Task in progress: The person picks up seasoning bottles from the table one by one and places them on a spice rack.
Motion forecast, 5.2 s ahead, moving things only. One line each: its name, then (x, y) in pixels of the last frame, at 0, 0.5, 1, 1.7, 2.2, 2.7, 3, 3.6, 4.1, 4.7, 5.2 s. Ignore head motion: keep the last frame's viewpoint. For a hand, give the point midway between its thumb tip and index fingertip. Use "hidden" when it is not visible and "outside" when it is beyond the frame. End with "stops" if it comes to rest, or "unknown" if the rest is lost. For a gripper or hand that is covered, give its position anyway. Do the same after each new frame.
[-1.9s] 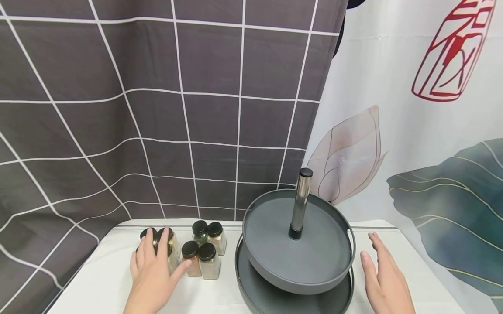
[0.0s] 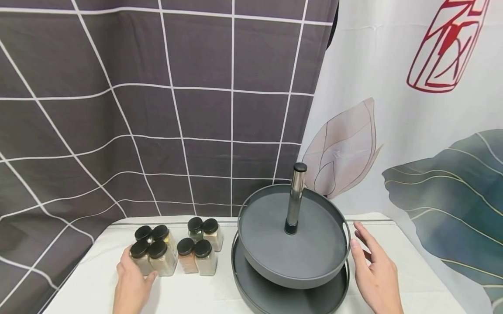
black-lidded jar of beige seasoning: (143, 258) (143, 258) (143, 258) (142, 259) (139, 263) (138, 264) (130, 263) (122, 250) (140, 234) (177, 212) (212, 200)
left hand: (142, 262) (142, 263) (140, 263) (143, 264) (140, 267) (138, 269) (129, 265) (124, 251) (143, 234) (180, 214) (216, 204)

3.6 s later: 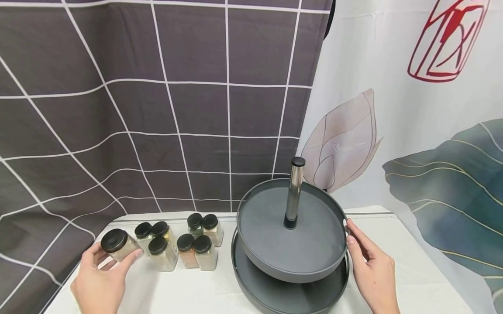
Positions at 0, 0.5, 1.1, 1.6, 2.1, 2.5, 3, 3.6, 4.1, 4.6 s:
black-lidded jar of beige seasoning: (122, 247) (139, 231) (175, 208) (209, 196) (231, 195) (238, 195) (248, 197) (250, 201) stops
left hand: (124, 247) (142, 231) (178, 210) (214, 199) (234, 198) (242, 197) (252, 200) (252, 202) stops

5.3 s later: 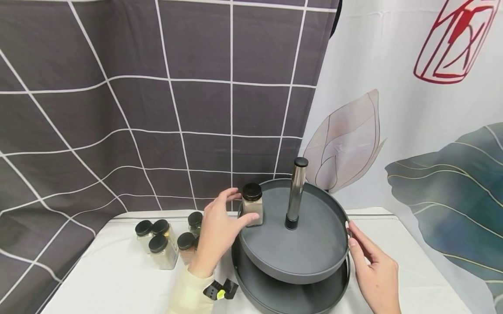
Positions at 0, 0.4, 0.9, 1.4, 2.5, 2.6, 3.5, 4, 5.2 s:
left hand: (249, 202) (229, 203) (199, 209) (170, 217) (139, 233) (138, 235) (149, 248) (156, 248) (161, 250)
right hand: (356, 231) (356, 232) (357, 232) (355, 233) (354, 234) (353, 235) (351, 236) stops

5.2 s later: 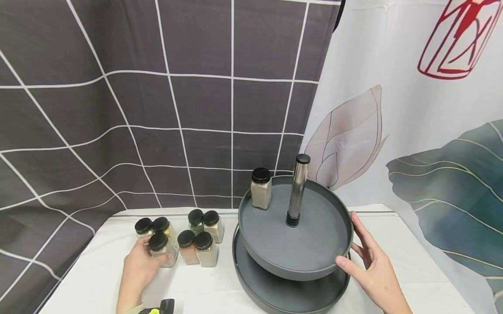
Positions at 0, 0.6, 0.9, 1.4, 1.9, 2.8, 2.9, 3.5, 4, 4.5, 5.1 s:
black-lidded jar of pale seasoning: (163, 249) (162, 249) (161, 248) (157, 247) (149, 241) (165, 226) (168, 222) (194, 207) (216, 198) (240, 196) (253, 203)
left hand: (161, 248) (161, 248) (159, 248) (155, 246) (149, 242) (164, 225) (168, 222) (195, 207) (219, 199) (243, 198) (256, 204)

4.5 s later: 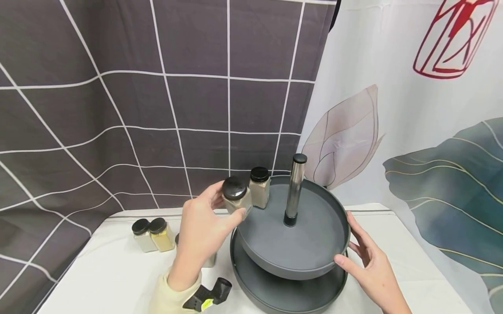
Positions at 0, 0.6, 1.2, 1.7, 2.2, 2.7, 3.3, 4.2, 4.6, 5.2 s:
black-lidded jar of pale seasoning: (237, 196) (250, 203) stops
left hand: (240, 198) (254, 204) (255, 205) (255, 205) (254, 206) (251, 205) (218, 202) (174, 209) (158, 215) (150, 218)

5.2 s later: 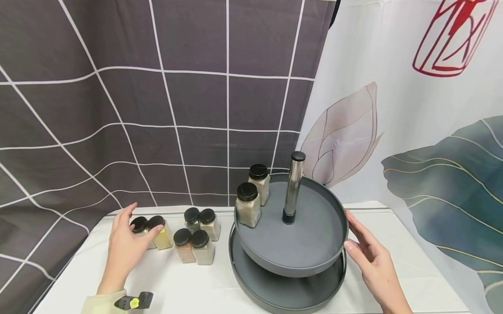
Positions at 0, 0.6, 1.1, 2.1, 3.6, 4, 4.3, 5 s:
black-lidded jar of white seasoning: (141, 230) (141, 230) (141, 230) (144, 232) (139, 237) (137, 239) (133, 239) (129, 234)
left hand: (148, 216) (142, 220) (145, 227) (145, 235) (139, 241) (135, 242) (131, 241) (129, 237)

